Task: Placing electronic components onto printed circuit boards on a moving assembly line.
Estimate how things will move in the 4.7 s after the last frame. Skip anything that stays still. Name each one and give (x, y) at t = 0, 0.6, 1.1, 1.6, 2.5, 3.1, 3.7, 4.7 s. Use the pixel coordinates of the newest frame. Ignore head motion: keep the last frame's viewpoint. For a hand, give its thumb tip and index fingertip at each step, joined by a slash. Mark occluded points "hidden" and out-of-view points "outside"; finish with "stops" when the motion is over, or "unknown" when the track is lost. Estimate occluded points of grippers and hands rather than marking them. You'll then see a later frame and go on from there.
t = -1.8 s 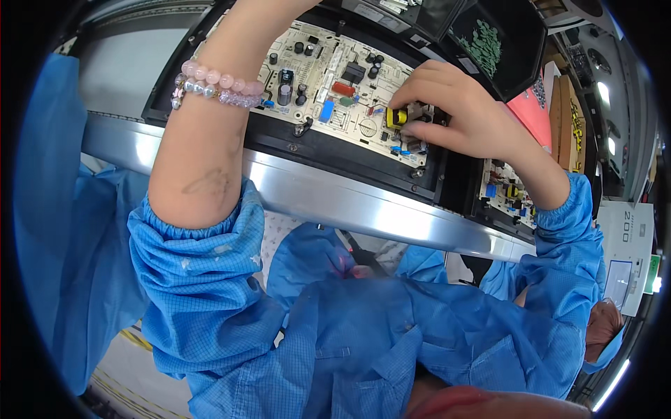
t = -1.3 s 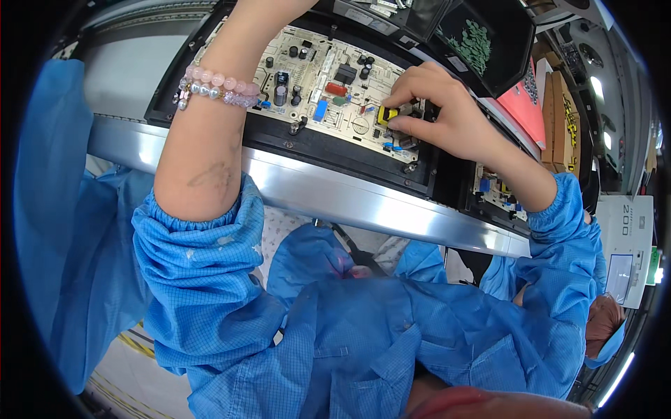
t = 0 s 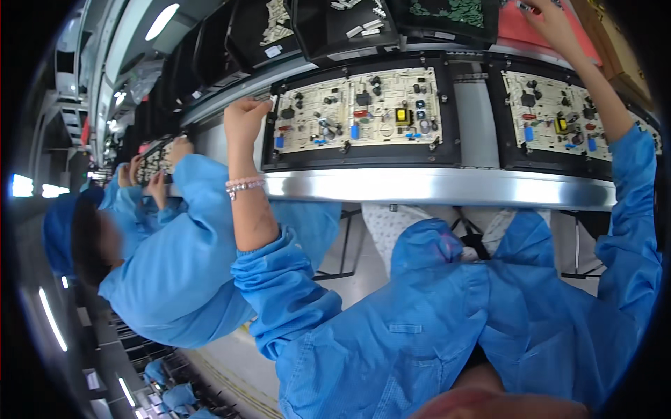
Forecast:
small black and silver component: hidden hidden hidden hidden hidden (521, 53) (483, 70) (287, 109)
left hand: (271, 105)/(263, 106) (269, 114)/(258, 113) (262, 120)/(251, 120) (265, 120)/(252, 115) (259, 115)/(248, 106) (464, 38)/(435, 23) (357, 34)/(359, 25) (289, 149)/(285, 140)
right hand: (525, 10)/(523, 3) (542, 19)/(540, 9) (530, 20)/(522, 7) (535, 23)/(526, 9) (516, 35)/(510, 17) (528, 64)/(513, 45) (494, 69)/(474, 65) (322, 110)/(316, 109)

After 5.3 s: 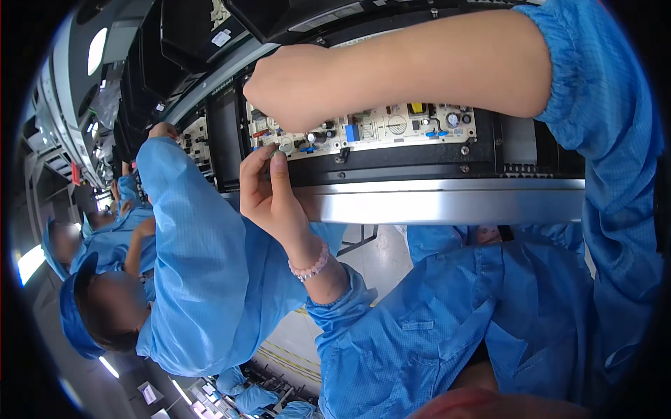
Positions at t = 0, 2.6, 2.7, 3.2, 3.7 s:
left hand: (279, 155)/(270, 147) (254, 135)/(250, 133) (245, 146)/(243, 142) (287, 153)/(275, 138) (291, 159)/(274, 142)

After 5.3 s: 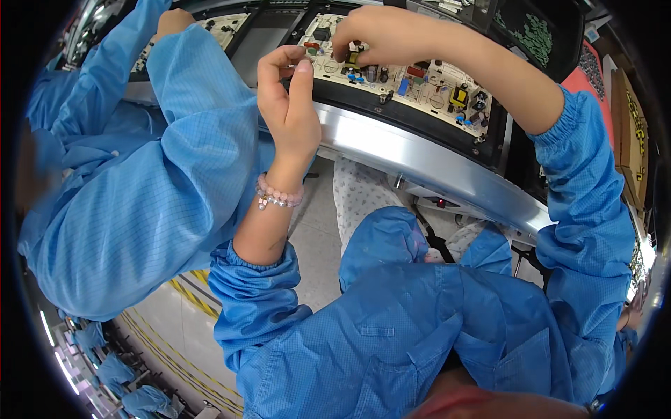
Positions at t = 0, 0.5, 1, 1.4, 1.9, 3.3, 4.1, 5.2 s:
yellow and black transformer: (354, 56) (352, 58) (355, 57) (352, 62) (403, 69) stops
black carrier with circuit boards: (404, 73) (404, 73) (404, 73) (404, 73) (392, 73) (414, 78) (431, 84) (449, 81)
right hand: (361, 58)/(349, 55) (361, 58)/(350, 54) (364, 62)/(356, 59) (363, 66)/(349, 58) (502, 166)/(509, 154) (523, 175)/(532, 181) (524, 198)/(532, 195) (504, 249)/(499, 242)

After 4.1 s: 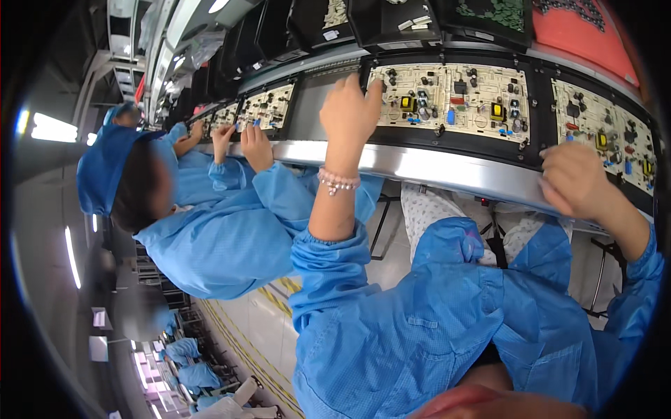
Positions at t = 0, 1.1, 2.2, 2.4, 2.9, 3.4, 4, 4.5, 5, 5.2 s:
small white connector: hidden hidden hidden (430, 13) (356, 67) (304, 117) (317, 110) (338, 105) hidden hidden
left hand: (380, 83)/(360, 85) (487, 38)/(471, 28) (429, 16)/(424, 8) (430, 22)/(430, 21) outside (309, 116)/(301, 121) (324, 112)/(314, 118) (348, 102)/(335, 110) (278, 86)/(282, 89) (277, 89)/(283, 92)
right hand: (549, 183)/(554, 178) (536, 240)/(532, 234) (534, 238)/(530, 230) stops

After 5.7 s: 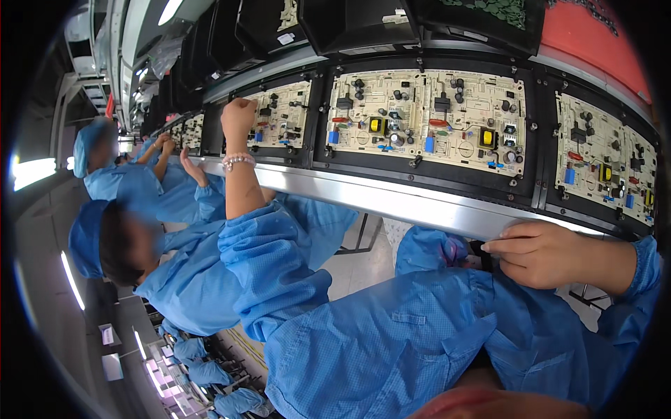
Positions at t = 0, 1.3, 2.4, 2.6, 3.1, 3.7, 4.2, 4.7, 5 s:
small black and silver component: hidden hidden hidden hidden (323, 79) (289, 110) hidden hidden hidden
left hand: (254, 100)/(247, 104) (244, 92)/(240, 85) (487, 1)/outside outside (238, 117)/(237, 109) (246, 122)/(246, 118) stops
right hand: (517, 268)/(513, 261) (541, 231)/(537, 216) (576, 28)/(570, 10) unknown

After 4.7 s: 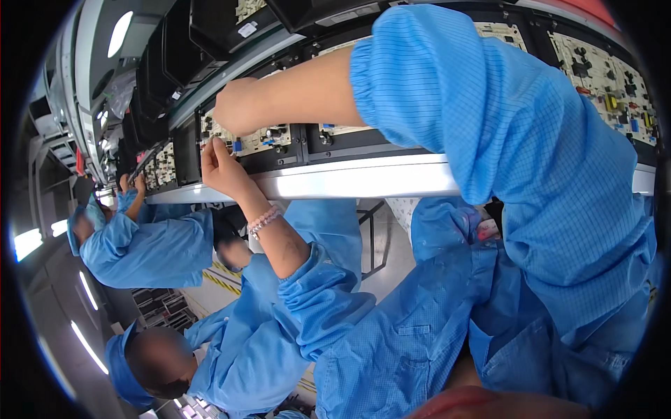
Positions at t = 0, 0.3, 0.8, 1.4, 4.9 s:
left hand: (215, 140)/(215, 137) (215, 137)/(214, 135) (211, 140)/(209, 139) (211, 138)/(210, 137) (257, 66)/(262, 52)

